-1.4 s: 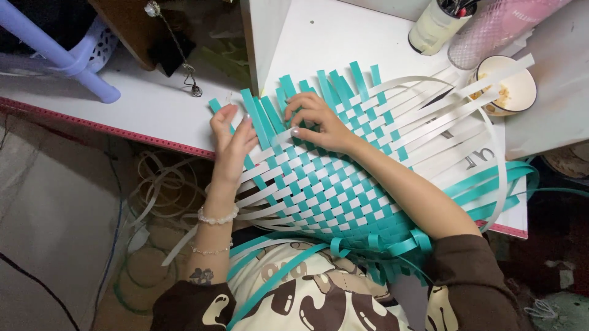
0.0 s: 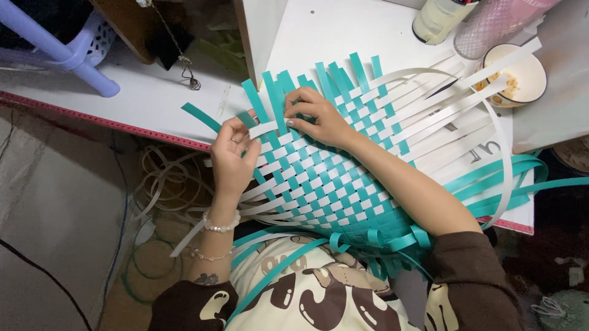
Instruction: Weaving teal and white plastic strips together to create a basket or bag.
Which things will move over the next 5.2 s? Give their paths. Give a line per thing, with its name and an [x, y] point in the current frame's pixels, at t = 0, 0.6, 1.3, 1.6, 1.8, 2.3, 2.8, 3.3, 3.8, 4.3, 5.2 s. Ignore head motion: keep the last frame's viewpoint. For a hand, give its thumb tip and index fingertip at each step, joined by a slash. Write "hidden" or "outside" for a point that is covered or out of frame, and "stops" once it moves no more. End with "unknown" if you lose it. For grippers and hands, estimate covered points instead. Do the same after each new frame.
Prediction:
long white plastic strip: [433, 71] [432, 70] [390, 69] [352, 86] [285, 122] [267, 127] [249, 142] [246, 147] [240, 146] [235, 144] [249, 151]
teal and white woven basket panel: [327, 175] [327, 175] [326, 175] [327, 175] [329, 175] [331, 170] [334, 166] stops
left hand: [257, 141]/[254, 121] [239, 144]/[255, 131] [209, 179]/[204, 168] [164, 205]/[159, 196] [140, 212]/[137, 204] [109, 217]/[108, 207] [221, 161]/[216, 146] [213, 162]/[212, 158] [188, 169]/[189, 164] [201, 176]/[202, 169] [233, 163]/[234, 155]
right hand: [285, 119]/[283, 120] [287, 120]/[284, 121] [288, 113]/[282, 100] [291, 113]/[286, 99] [292, 114]/[290, 103] [316, 91]/[310, 77] [363, 88]/[374, 64] [373, 81]/[390, 63] [387, 71]/[415, 60] [389, 68]/[420, 62] [381, 73]/[391, 66]

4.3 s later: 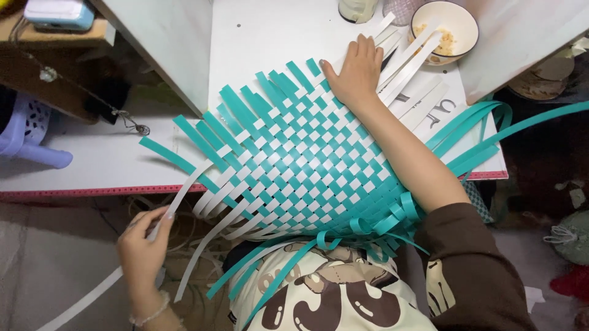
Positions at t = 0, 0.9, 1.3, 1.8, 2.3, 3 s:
long white plastic strip: [195, 176] [206, 180] [196, 175] [202, 177] [220, 158] [225, 159]
teal and white woven basket panel: [299, 165] [296, 167] [288, 170] [291, 176] stops
left hand: [169, 217]/[169, 210] [193, 197]/[192, 189] [200, 189]/[182, 173] [204, 199]/[194, 180] [226, 190]/[206, 171] [234, 184]/[211, 168]
right hand: [323, 59]/[351, 44] [316, 67]/[324, 57] [299, 79]/[292, 65] [272, 129]/[263, 101] [274, 127]/[265, 103] [274, 123]/[279, 102]

